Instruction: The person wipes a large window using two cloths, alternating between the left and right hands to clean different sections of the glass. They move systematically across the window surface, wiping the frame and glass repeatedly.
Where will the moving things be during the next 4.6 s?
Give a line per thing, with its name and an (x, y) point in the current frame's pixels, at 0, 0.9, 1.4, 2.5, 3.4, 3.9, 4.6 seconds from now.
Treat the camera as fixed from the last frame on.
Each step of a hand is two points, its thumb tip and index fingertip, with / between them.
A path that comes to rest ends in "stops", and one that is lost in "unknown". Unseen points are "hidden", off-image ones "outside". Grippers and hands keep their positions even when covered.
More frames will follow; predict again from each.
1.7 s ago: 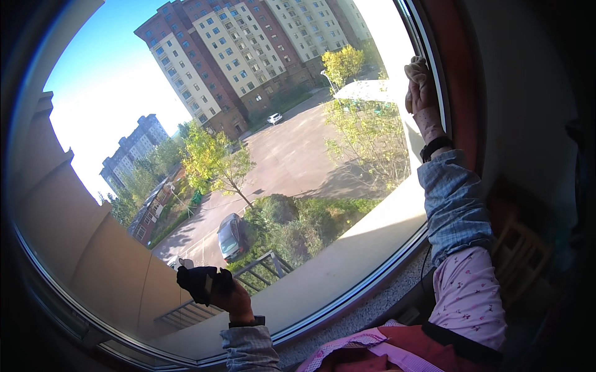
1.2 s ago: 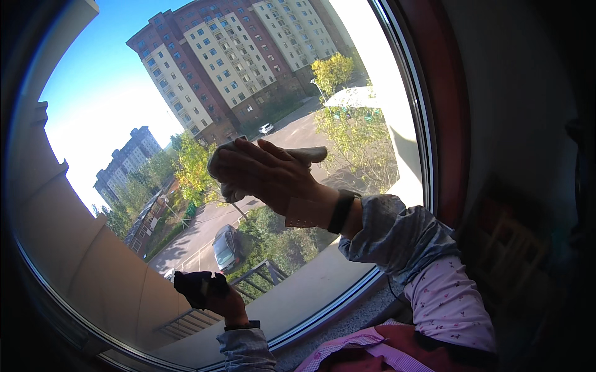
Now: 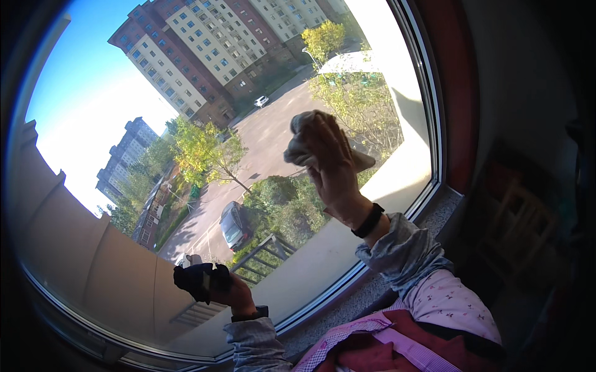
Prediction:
light grey cloth: (312, 139) (276, 170) (428, 136) (436, 171) (396, 231) (267, 240) (304, 188)
dark navy cloth: (200, 280) (202, 279) (196, 285) (178, 303) (238, 276) (230, 295) (160, 309)
left hand: (223, 267)/(202, 268) (224, 268)/(216, 264) (218, 274)/(200, 275) (201, 293)/(187, 291) (249, 274)/(228, 263) (237, 296)/(221, 282) (176, 301)/(163, 298)
right hand: (310, 157)/(304, 128) (286, 187)/(260, 175) (422, 130)/(421, 122) (427, 178)/(431, 173) (390, 230)/(396, 224) (267, 253)/(258, 236) (301, 205)/(300, 179)

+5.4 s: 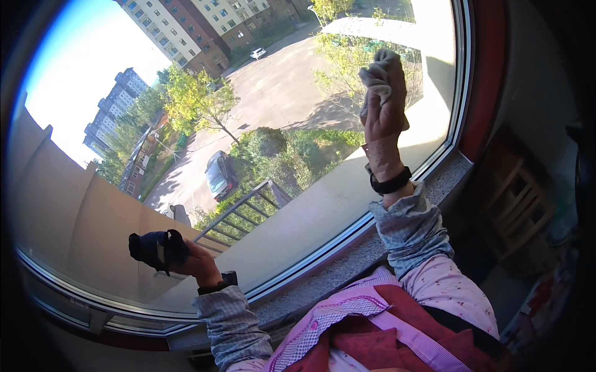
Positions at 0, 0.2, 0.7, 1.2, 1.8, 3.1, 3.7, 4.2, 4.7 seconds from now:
light grey cloth: (380, 79) (254, 158) (440, 129) (358, 69) (255, 150) (403, 145) (387, 201) (198, 260) (272, 225)
dark navy cloth: (158, 249) (161, 245) (172, 247) (193, 248) (178, 263) (120, 291) (139, 283) (174, 277) (126, 290)
left hand: (182, 236)/(161, 234) (187, 232)/(170, 228) (191, 233)/(173, 230) (205, 245)/(182, 234) (189, 260)/(165, 251) (136, 284)/(130, 280) (161, 276)/(146, 270) (180, 279)/(161, 267) (136, 288)/(126, 282)
right hand: (371, 89)/(376, 67) (260, 176)/(226, 165) (438, 121)/(442, 112) (351, 75)/(349, 52) (257, 160)/(248, 133) (396, 148)/(402, 133) (380, 200)/(387, 192) (200, 266)/(191, 255) (269, 231)/(277, 217)

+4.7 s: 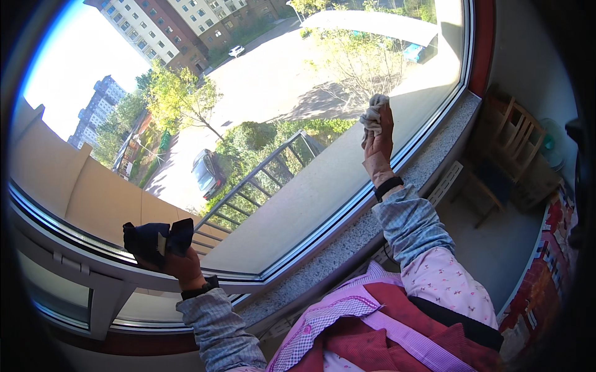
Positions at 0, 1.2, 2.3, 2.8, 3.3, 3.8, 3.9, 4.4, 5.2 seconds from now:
light grey cloth: (374, 113) (359, 147) (182, 179) (187, 242) (279, 255) (73, 182) (43, 171) (224, 52) (383, 50)
dark navy cloth: (156, 240) (160, 235) (217, 299) (244, 315) (237, 331) (234, 321) (238, 321) (248, 318) (269, 312)
left hand: (175, 234)/(158, 227) (180, 236)/(151, 222) (220, 308)/(216, 305) (241, 317)/(242, 313) (234, 333)/(235, 328) (232, 324)/(237, 322) (236, 322)/(239, 320) (247, 319)/(251, 319) (265, 314)/(273, 315)
right hand: (370, 122)/(381, 104) (350, 159)/(360, 143) (200, 188)/(172, 197) (198, 251)/(178, 256) (280, 256)/(269, 260) (92, 194)/(81, 202) (60, 181)/(50, 189) (230, 85)/(204, 63) (373, 66)/(375, 42)

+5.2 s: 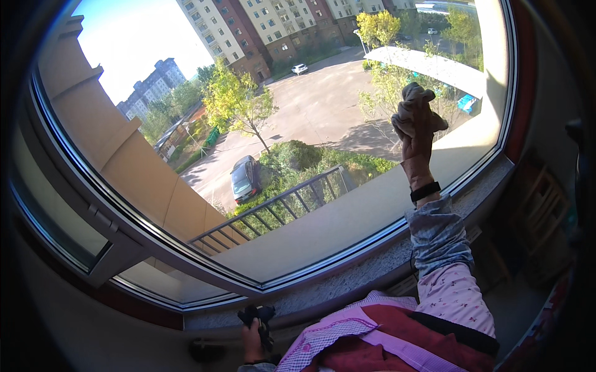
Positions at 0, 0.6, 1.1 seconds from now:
light grey cloth: (415, 110) (427, 181) (278, 225)
dark navy cloth: (258, 317) (234, 327) (233, 317)
left hand: (254, 318)/(260, 321) (232, 328)/(236, 327) (229, 318)/(231, 317)
right hand: (404, 124)/(409, 102) (417, 178)/(430, 175) (280, 230)/(266, 224)

